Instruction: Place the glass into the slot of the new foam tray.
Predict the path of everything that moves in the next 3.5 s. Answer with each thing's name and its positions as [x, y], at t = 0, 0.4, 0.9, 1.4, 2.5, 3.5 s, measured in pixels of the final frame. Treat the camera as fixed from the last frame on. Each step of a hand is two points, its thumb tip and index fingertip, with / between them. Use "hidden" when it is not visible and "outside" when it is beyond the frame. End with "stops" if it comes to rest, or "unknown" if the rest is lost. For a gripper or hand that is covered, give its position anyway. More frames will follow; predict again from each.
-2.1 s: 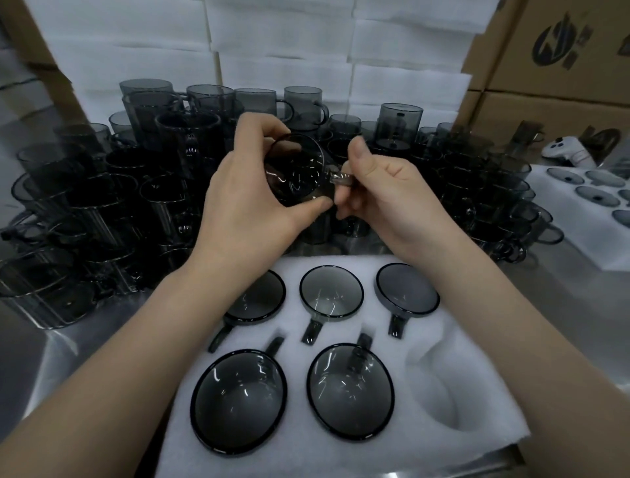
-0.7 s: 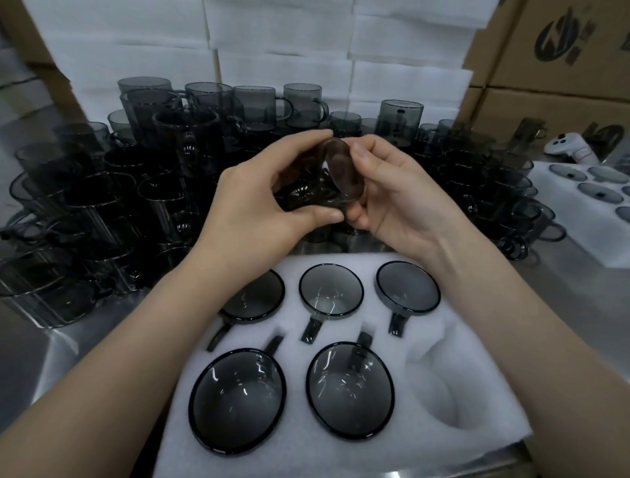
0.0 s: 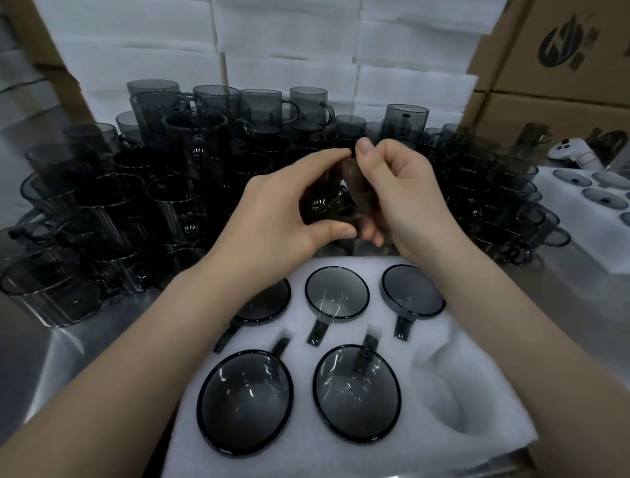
left hand: [351, 230]/[348, 147] [337, 221]/[332, 115] [340, 224]/[325, 135] [337, 220]/[324, 127] [346, 214]/[350, 114] [370, 242]/[346, 114]
right hand: [356, 140]/[364, 174] [322, 181]/[334, 158] [310, 179]/[322, 178] [311, 177]/[308, 163] [354, 126]/[307, 143] [339, 149]/[314, 162]

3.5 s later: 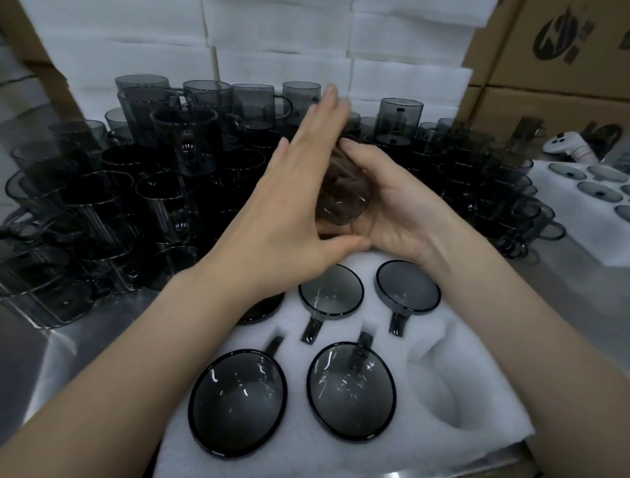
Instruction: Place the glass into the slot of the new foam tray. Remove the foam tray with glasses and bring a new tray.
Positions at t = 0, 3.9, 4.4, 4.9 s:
smoky glass mug: [341, 187] [458, 381] hidden hidden
right hand: [332, 143]/[306, 157] [325, 269]/[328, 280] unknown

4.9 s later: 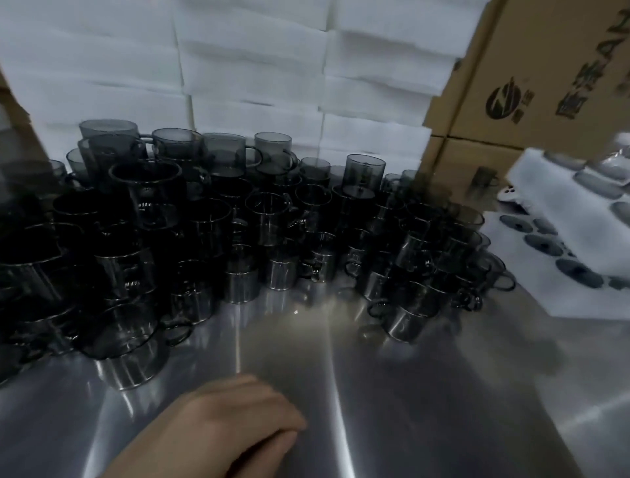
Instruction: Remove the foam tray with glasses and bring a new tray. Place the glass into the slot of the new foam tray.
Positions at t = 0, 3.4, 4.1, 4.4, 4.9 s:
white six-slot foam tray: hidden hidden [338, 385] [333, 368] [321, 372]
smoky glass mug: hidden hidden [482, 306] [380, 228] [274, 222]

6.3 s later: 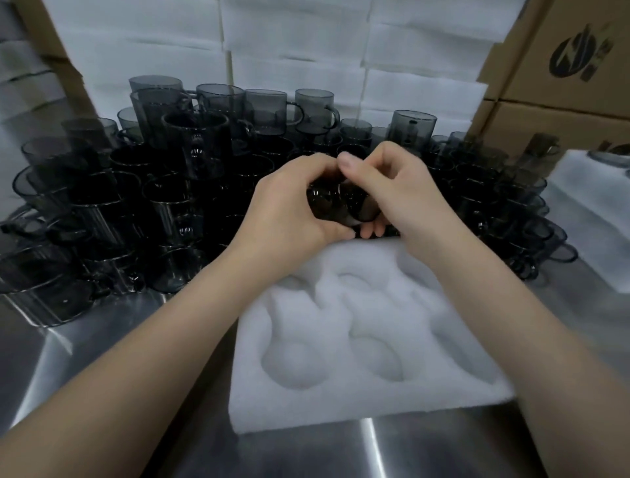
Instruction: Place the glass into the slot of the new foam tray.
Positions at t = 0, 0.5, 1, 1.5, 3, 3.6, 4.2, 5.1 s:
smoky glass mug: [341, 197] [325, 171] [329, 187] [345, 195] [318, 178] [319, 181] [339, 180] [356, 182]
left hand: [352, 230]/[350, 170] [350, 201]/[317, 151] [348, 222]/[331, 159] [358, 236]/[349, 159] [349, 203]/[324, 143] [332, 173]/[325, 155] [336, 181]/[322, 146] [349, 216]/[350, 137]
right hand: [336, 155]/[363, 177] [363, 145]/[334, 146] [339, 190]/[336, 158] [357, 160]/[348, 168] [349, 161]/[352, 196] [372, 145]/[372, 190] [352, 147]/[319, 155] [361, 140]/[318, 164]

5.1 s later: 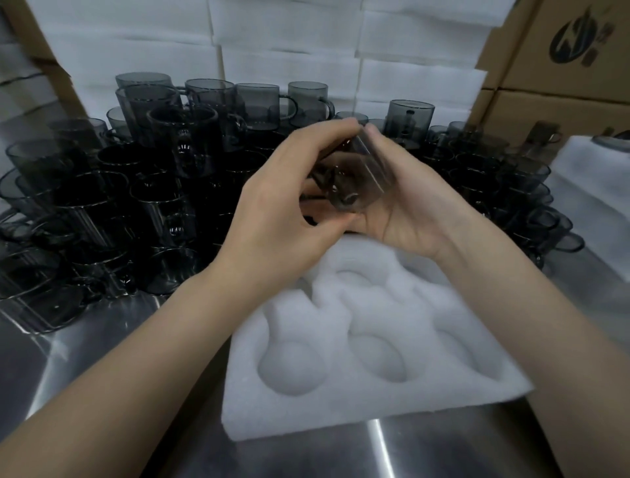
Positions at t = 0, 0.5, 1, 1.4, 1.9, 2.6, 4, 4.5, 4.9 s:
smoky glass mug: [351, 174] [355, 185] [344, 181] [350, 186] [329, 176] [336, 192] [280, 260] [289, 269] hidden
left hand: [345, 210]/[343, 127] [371, 233]/[358, 140] [376, 217]/[337, 115] [362, 217]/[346, 121] [304, 141]/[307, 107] [273, 146]/[295, 143] [273, 143]/[311, 177] [295, 163]/[319, 194] [357, 259]/[343, 250]
right hand: [356, 130]/[311, 157] [344, 147]/[326, 165] [348, 153]/[315, 150] [348, 147]/[331, 145] [338, 173]/[319, 125] [339, 197]/[331, 158] [250, 280]/[276, 272] [287, 258]/[263, 258] [426, 167]/[419, 172]

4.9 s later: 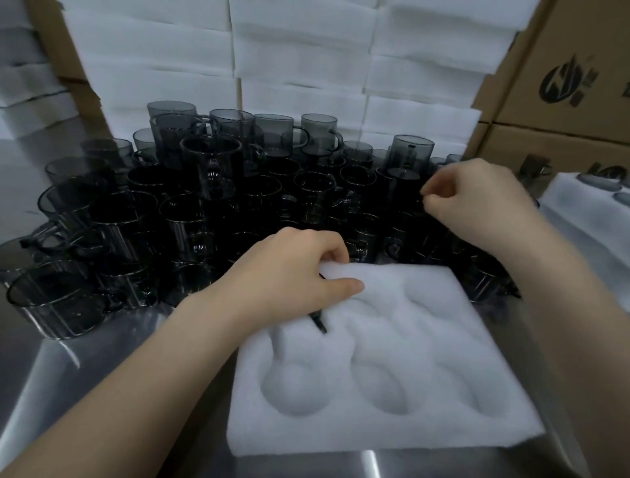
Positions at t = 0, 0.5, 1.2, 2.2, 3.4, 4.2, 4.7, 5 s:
smoky glass mug: [443, 209] [441, 208] [336, 205] [333, 217] [307, 193] [337, 201] [348, 209] [358, 207]
left hand: [363, 281]/[349, 271] [357, 278]/[356, 253] [358, 239]/[340, 191] [354, 251]/[333, 202] [329, 192]/[309, 158] [352, 209]/[324, 157] [372, 240]/[351, 158] [368, 243]/[355, 168]
right hand: [427, 198]/[420, 202] [440, 202]/[433, 190] [349, 218]/[344, 164] [347, 224]/[343, 185] [359, 201]/[334, 208] [362, 187]/[357, 174] [358, 182]/[332, 173] [375, 166]/[338, 177]

